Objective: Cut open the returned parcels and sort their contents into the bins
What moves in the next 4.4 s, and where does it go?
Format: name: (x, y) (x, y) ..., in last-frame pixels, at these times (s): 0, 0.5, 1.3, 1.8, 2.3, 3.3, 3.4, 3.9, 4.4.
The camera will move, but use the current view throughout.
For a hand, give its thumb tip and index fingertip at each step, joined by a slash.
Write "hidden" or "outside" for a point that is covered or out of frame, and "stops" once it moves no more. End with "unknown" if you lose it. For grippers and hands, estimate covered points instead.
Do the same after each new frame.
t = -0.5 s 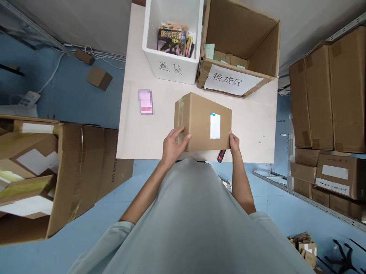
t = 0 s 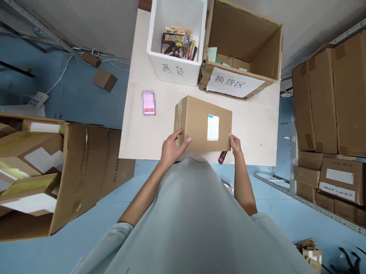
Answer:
taped cardboard parcel: (202, 125) (189, 128) (181, 125) (192, 129) (195, 127) (194, 141) (195, 140) (192, 139) (187, 138)
red and black utility knife: (222, 157) (222, 157) (222, 157) (222, 157) (222, 157) (222, 157) (223, 159) (224, 145) (47, 141)
left hand: (189, 138)/(183, 130) (166, 134)/(162, 132) (153, 133)/(150, 134) (171, 140)/(161, 135) unknown
right hand: (230, 130)/(227, 140) (216, 131)/(213, 134) (200, 139)/(198, 133) (212, 147)/(214, 142) (228, 140)/(227, 133) (225, 151)/(228, 151) (222, 155)/(227, 154) (237, 145)/(236, 145) (192, 137)/(200, 141)

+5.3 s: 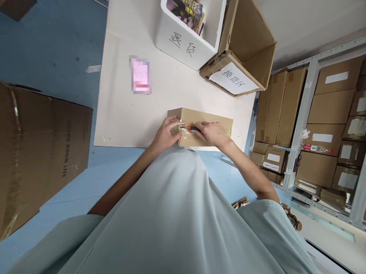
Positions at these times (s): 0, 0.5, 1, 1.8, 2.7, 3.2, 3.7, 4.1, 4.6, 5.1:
taped cardboard parcel: (200, 127) (201, 127) (203, 128) (206, 128) (202, 127) (202, 128) (201, 128) (195, 126) (187, 127) (212, 123)
red and black utility knife: (193, 128) (205, 128) (226, 135) (268, 136) (277, 131) (305, 135) (289, 134) (269, 132) (273, 134) (286, 129)
left hand: (184, 132)/(185, 123) (184, 132)/(185, 124) (185, 131)/(185, 124) (186, 129)/(181, 123) (191, 123)/(179, 123) (194, 122)/(180, 123) (194, 122)/(180, 124) (185, 121)/(169, 123) (154, 122)/(146, 125) (184, 127)/(183, 122)
right hand: (192, 131)/(195, 127) (194, 130)/(198, 129) (201, 131)/(203, 129) (228, 135)/(228, 133) (227, 133)/(215, 127) (240, 135)/(228, 130) (233, 133)/(227, 131) (224, 131)/(217, 128) (221, 129)/(214, 129) (244, 127)/(238, 124)

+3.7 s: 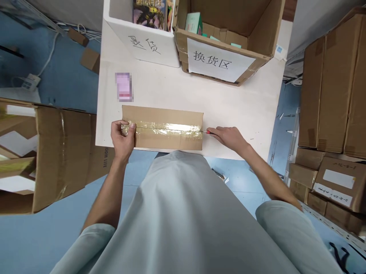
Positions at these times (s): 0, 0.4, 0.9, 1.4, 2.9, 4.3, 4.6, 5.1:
taped cardboard parcel: (162, 129) (155, 127) (139, 129) (175, 122) (154, 117) (156, 120) (157, 119) (162, 118)
red and black utility knife: (210, 132) (206, 133) (192, 135) (210, 122) (133, 134) (136, 147) (138, 137) (136, 140)
left hand: (136, 122)/(127, 125) (124, 121)/(115, 125) (94, 125)/(96, 129) (151, 129)/(155, 124) (137, 110)/(142, 101) (135, 109)/(141, 101) (134, 108)/(141, 101) (132, 106)/(139, 100)
right hand: (212, 134)/(209, 131) (205, 132)/(201, 129) (191, 129)/(189, 130) (205, 124)/(209, 121) (127, 137)/(139, 123) (131, 160)/(143, 139) (137, 151)/(145, 130) (139, 159)/(143, 138)

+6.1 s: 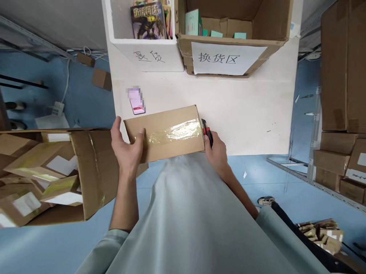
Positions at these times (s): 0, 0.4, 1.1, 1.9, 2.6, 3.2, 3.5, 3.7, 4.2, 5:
taped cardboard parcel: (166, 133) (165, 133) (163, 134) (160, 134) (163, 135) (164, 137) (166, 136) (165, 133) (166, 134) (152, 137)
red and black utility knife: (207, 132) (213, 133) (207, 133) (202, 128) (207, 143) (205, 134) (207, 139) (205, 136) (207, 145) (208, 135)
left hand: (145, 131)/(124, 114) (197, 128)/(197, 127) (197, 129)/(197, 129) (196, 128)/(199, 128) (196, 128)/(198, 128) (197, 131)/(199, 131) (199, 132)/(200, 132) (198, 129)/(199, 129) (196, 130)/(198, 128) (124, 142)/(119, 132)
right hand: (207, 135)/(204, 135) (211, 137)/(207, 131) (207, 138)/(206, 130) (203, 134)/(204, 126) (209, 149)/(211, 136) (206, 145)/(210, 131) (211, 153)/(212, 137) (207, 148)/(210, 133) (210, 156)/(212, 143) (203, 127)/(205, 131)

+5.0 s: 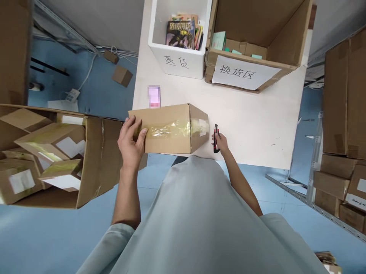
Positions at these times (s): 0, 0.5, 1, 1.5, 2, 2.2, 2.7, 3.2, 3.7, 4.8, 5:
taped cardboard parcel: (169, 129) (171, 134) (183, 134) (188, 132) (213, 132) (211, 131) (207, 131) (204, 130) (204, 131) (209, 131) (211, 131)
red and black utility knife: (216, 139) (219, 143) (231, 150) (231, 148) (259, 144) (241, 141) (190, 130) (192, 129) (189, 130) (190, 130) (202, 130)
left hand: (145, 129)/(141, 119) (140, 134)/(143, 125) (164, 129)/(170, 121) (154, 130)/(158, 121) (179, 128)/(184, 121) (182, 132)/(185, 122) (183, 131)/(187, 123) (184, 131)/(188, 123) (182, 131)/(187, 123) (182, 130)/(186, 122) (182, 129)/(185, 122)
right hand: (213, 130)/(214, 134) (218, 135)/(217, 138) (232, 140)/(230, 145) (234, 140)/(231, 143) (254, 145)/(253, 144) (236, 142)/(237, 136) (189, 133)/(195, 130) (200, 132)/(198, 129) (199, 132)/(195, 130) (198, 130)/(196, 131) (212, 133)/(208, 132)

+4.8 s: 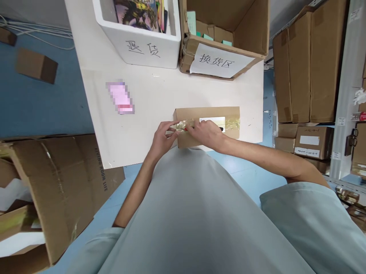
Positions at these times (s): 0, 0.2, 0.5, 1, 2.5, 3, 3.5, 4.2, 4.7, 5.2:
taped cardboard parcel: (206, 126) (208, 126) (207, 126) (203, 124) (186, 121) (183, 119) (206, 126) (203, 124) (201, 125) (202, 130)
red and black utility knife: (188, 129) (200, 127) (232, 123) (244, 121) (230, 117) (227, 124) (243, 119) (188, 141) (182, 138) (186, 149)
left hand: (179, 132)/(179, 122) (179, 131)/(178, 122) (180, 129)/(176, 122) (180, 126)/(171, 121) (141, 123)/(139, 124) (138, 122)/(138, 125) (175, 133)/(176, 130) (181, 120)/(181, 115) (181, 121)/(182, 115) (180, 128)/(184, 121)
right hand: (199, 129)/(193, 129) (211, 128)/(204, 127) (242, 125)/(233, 124) (254, 123)/(241, 121) (229, 117)/(221, 115) (226, 123)/(222, 123) (243, 120)/(239, 115) (186, 145)/(182, 134) (184, 147)/(181, 133) (194, 162)/(193, 148)

